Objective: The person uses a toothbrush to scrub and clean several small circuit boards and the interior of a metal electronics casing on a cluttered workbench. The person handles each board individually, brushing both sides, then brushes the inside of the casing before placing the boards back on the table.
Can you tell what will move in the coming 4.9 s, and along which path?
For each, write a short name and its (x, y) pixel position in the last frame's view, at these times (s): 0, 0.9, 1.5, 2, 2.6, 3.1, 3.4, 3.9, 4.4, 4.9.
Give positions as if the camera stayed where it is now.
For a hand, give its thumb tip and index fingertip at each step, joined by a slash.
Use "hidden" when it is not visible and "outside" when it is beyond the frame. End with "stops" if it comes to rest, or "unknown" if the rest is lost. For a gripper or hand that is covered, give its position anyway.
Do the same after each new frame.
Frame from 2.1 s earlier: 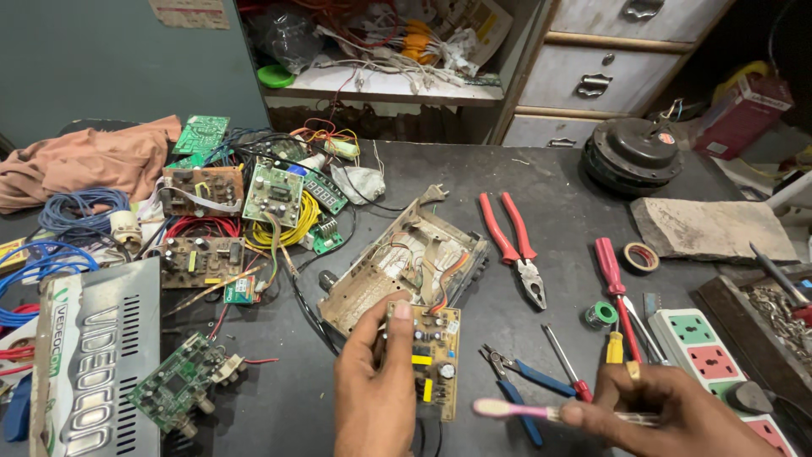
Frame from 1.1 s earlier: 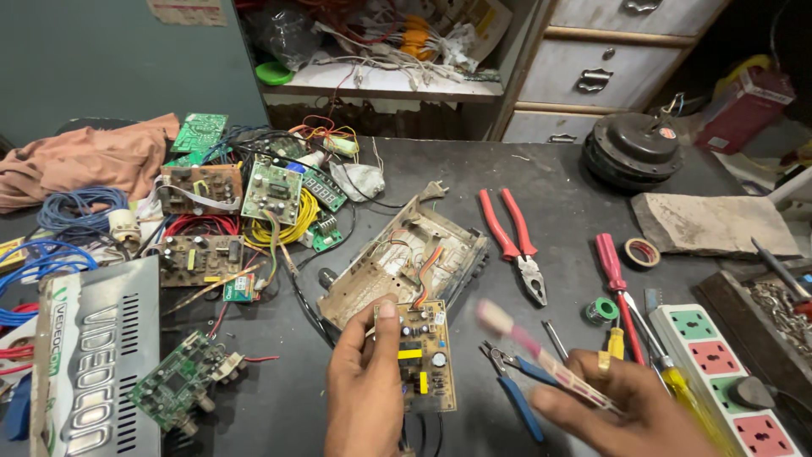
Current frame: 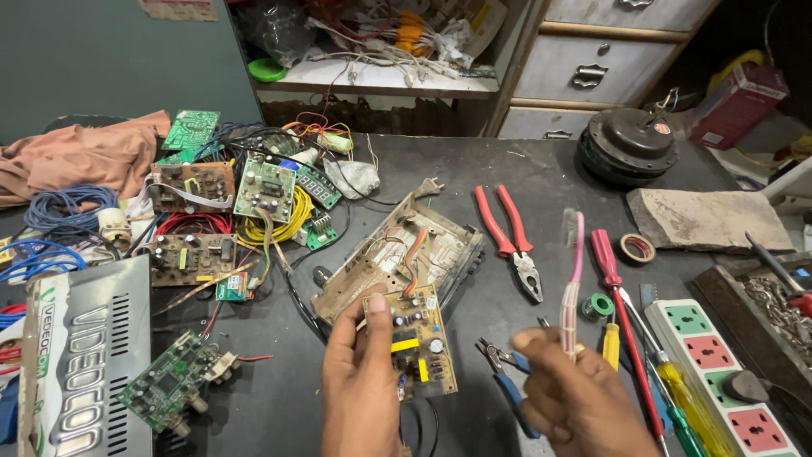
pink and white toothbrush: (572, 292) (500, 317) (477, 372) (463, 390) (496, 359) (497, 389) (533, 365) (523, 371) (522, 369) (547, 354)
tan circuit board with yellow components and green underside: (412, 344) (424, 352) (372, 330) (373, 337) (380, 334) (387, 339) (405, 341) (421, 349) (446, 367) (436, 363)
left hand: (375, 302)/(389, 291) (389, 305)/(401, 298) (329, 298)/(348, 286) (340, 303)/(346, 290) (339, 299)/(353, 287) (360, 302)/(370, 295) (381, 303)/(391, 298) (394, 304)/(404, 297) (415, 307)/(433, 311) (410, 307)/(431, 309)
right hand: (530, 345)/(522, 348) (485, 354)/(482, 357) (497, 391)/(511, 402) (485, 395)/(521, 453) (517, 384)/(511, 393) (522, 392)/(517, 398) (546, 385)/(546, 400) (571, 361)/(557, 365) (538, 364)/(536, 370) (564, 364)/(560, 369)

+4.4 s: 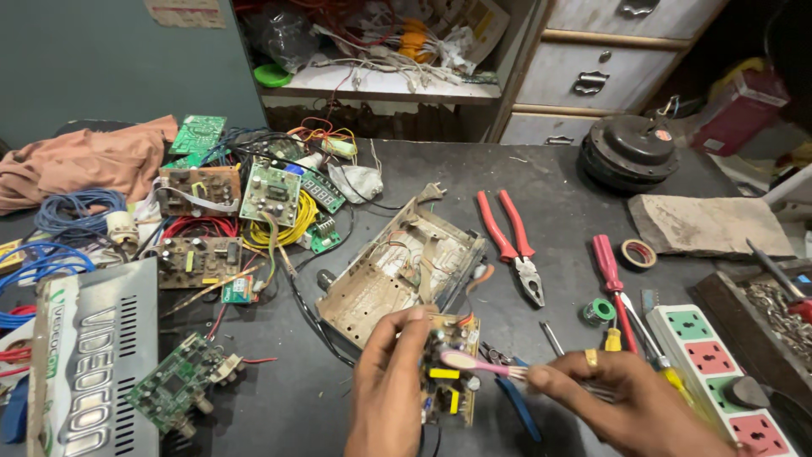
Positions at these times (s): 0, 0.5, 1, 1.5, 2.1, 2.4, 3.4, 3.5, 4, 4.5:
pink and white toothbrush: (520, 373) (544, 359) (549, 355) (513, 349) (522, 367) (600, 280) (521, 308) (513, 315) (531, 334) (535, 377)
tan circuit board with yellow components and green underside: (445, 371) (436, 366) (438, 368) (447, 361) (450, 385) (469, 375) (451, 359) (446, 351) (404, 348) (432, 391)
left hand: (416, 311)/(434, 316) (411, 310)/(431, 313) (414, 313)/(430, 317) (456, 329)/(438, 302) (473, 361)/(457, 331) (483, 356)/(466, 323) (474, 355)/(438, 308) (460, 339)/(425, 308) (403, 305)/(402, 306) (471, 351)/(454, 368)
right hand: (536, 369)/(534, 374) (562, 369)/(558, 374) (564, 358)/(557, 368) (536, 364)/(539, 387) (551, 375)/(561, 402) (604, 323)/(597, 342) (515, 353)/(503, 358) (506, 353)/(501, 360) (559, 336)/(542, 371) (558, 373)/(553, 372)

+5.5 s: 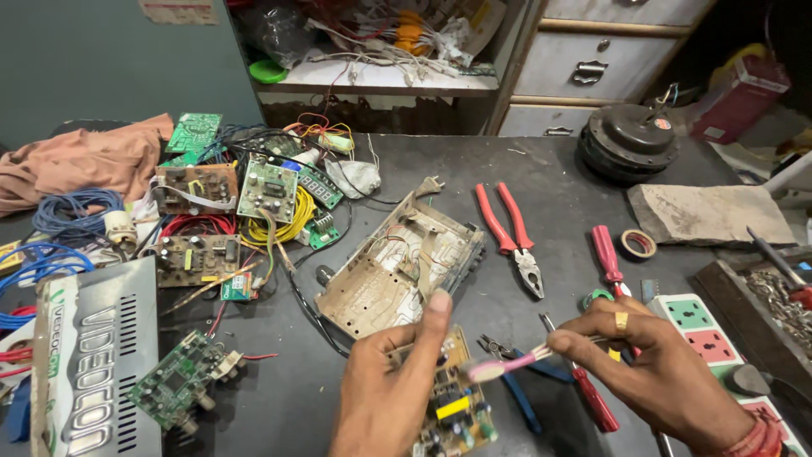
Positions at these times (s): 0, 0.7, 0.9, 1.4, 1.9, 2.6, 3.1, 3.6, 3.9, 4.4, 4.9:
pink and white toothbrush: (539, 354) (515, 379) (525, 379) (526, 356) (530, 353) (524, 369) (530, 377) (543, 325) (524, 306) (454, 371) (469, 406)
tan circuit board with yellow components and green underside: (444, 396) (452, 412) (458, 414) (460, 407) (461, 406) (460, 409) (455, 408) (448, 397) (423, 342) (370, 307) (357, 302)
left hand: (445, 297)/(438, 351) (458, 322)/(450, 369) (468, 325)/(453, 368) (454, 320)/(443, 363) (431, 317)/(433, 378) (420, 308)/(435, 362) (421, 307)/(434, 356) (420, 307)/(433, 353) (372, 286)/(414, 312) (318, 280)/(360, 264) (307, 279)/(351, 262)
right hand: (562, 352)/(556, 352) (542, 370)/(533, 358) (548, 366)/(543, 360) (552, 355)/(548, 349) (566, 351)/(561, 346) (554, 350)/(549, 343) (552, 359)/(544, 353) (580, 328)/(591, 323) (559, 335)/(550, 327) (477, 388)/(486, 378) (518, 402)/(522, 414)

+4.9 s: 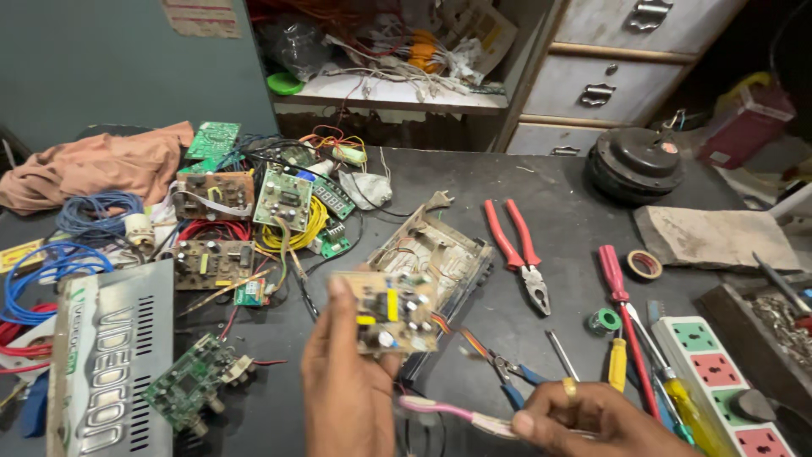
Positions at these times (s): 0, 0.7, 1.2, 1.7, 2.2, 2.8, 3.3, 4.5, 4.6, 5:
pink and white toothbrush: (485, 421) (545, 359) (532, 361) (537, 351) (547, 371) (558, 327) (537, 346) (512, 356) (503, 359) (473, 365)
tan circuit board with yellow components and green underside: (383, 311) (400, 320) (409, 320) (446, 345) (434, 379) (441, 376) (415, 368) (410, 320) (406, 316) (403, 314)
left hand: (339, 287)/(378, 273) (350, 292)/(387, 281) (367, 290)/(392, 288) (399, 300)/(413, 298) (381, 306)/(422, 302) (371, 300)/(450, 296) (339, 302)/(406, 304) (395, 300)/(399, 294) (392, 303)/(399, 296) (409, 309)/(401, 297)
right hand: (533, 420)/(536, 433) (578, 368)/(570, 365) (555, 385)/(564, 384) (565, 351)/(567, 341) (496, 432)/(478, 400) (573, 363)/(579, 344) (536, 371)/(529, 379) (536, 364)/(531, 353) (523, 384)/(523, 361) (500, 382)/(494, 368)

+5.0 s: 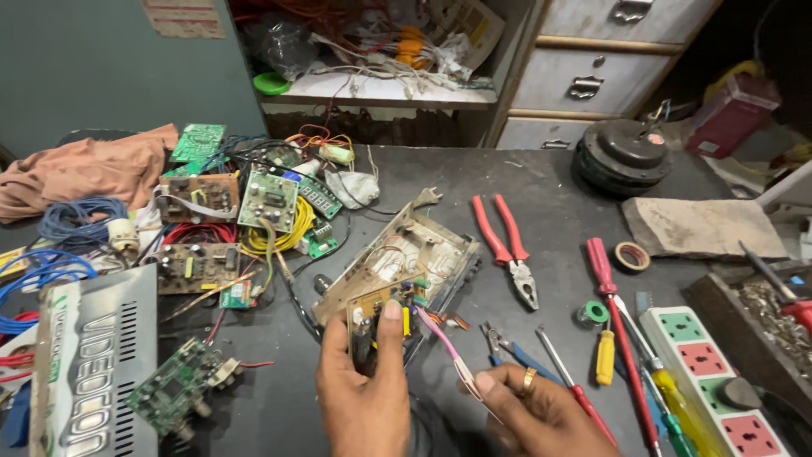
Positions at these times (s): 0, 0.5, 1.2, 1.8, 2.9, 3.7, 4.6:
pink and white toothbrush: (459, 366) (459, 392) (444, 388) (462, 371) (514, 375) hidden (549, 380)
tan circuit board with yellow components and green underside: (386, 317) (348, 310) (365, 320) (366, 324) (380, 324) (495, 359) (587, 290)
open dusty metal electronics casing: (397, 277) (397, 277) (397, 277) (397, 277) (397, 277) (397, 277) (411, 317)
left hand: (392, 312)/(384, 300) (334, 304)/(346, 301) (345, 310)/(355, 309) (343, 305)/(356, 305) (348, 315)/(360, 312) (496, 371)/(479, 353) (441, 402)/(433, 377)
right hand: (487, 381)/(481, 367) (476, 412)/(478, 395) (467, 401)/(460, 406) (488, 390)/(483, 375) (518, 360)/(512, 336) (534, 338)/(558, 295) (605, 320)/(613, 274)

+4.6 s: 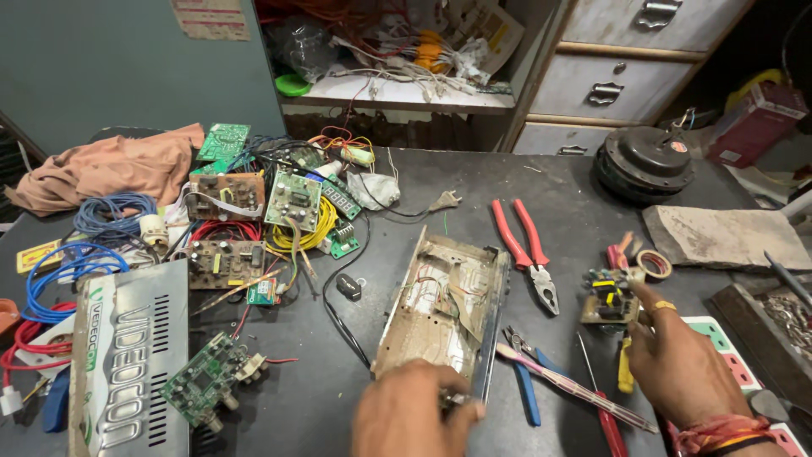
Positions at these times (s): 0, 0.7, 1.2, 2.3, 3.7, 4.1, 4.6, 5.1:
pink and white toothbrush: (574, 387) (608, 345) (489, 357) (470, 413) (506, 401) (506, 360) (523, 383) (540, 350)
open dusty metal electronics casing: (444, 317) (452, 333) (453, 336) (452, 334) (458, 339) (460, 338) (449, 331) (460, 330)
left hand: (463, 404)/(454, 378) (398, 385)/(383, 377) (397, 380)/(388, 360) (393, 377)/(392, 359) (421, 387)/(405, 364) (430, 393)/(406, 358) (436, 389)/(404, 357) (447, 381)/(455, 370)
right hand: (629, 329)/(637, 283) (605, 370)/(606, 358) (511, 392)/(496, 359) (504, 435)/(484, 412) (525, 427)/(530, 409) (539, 410)/(525, 371) (545, 416)/(532, 384) (545, 367)/(549, 345)

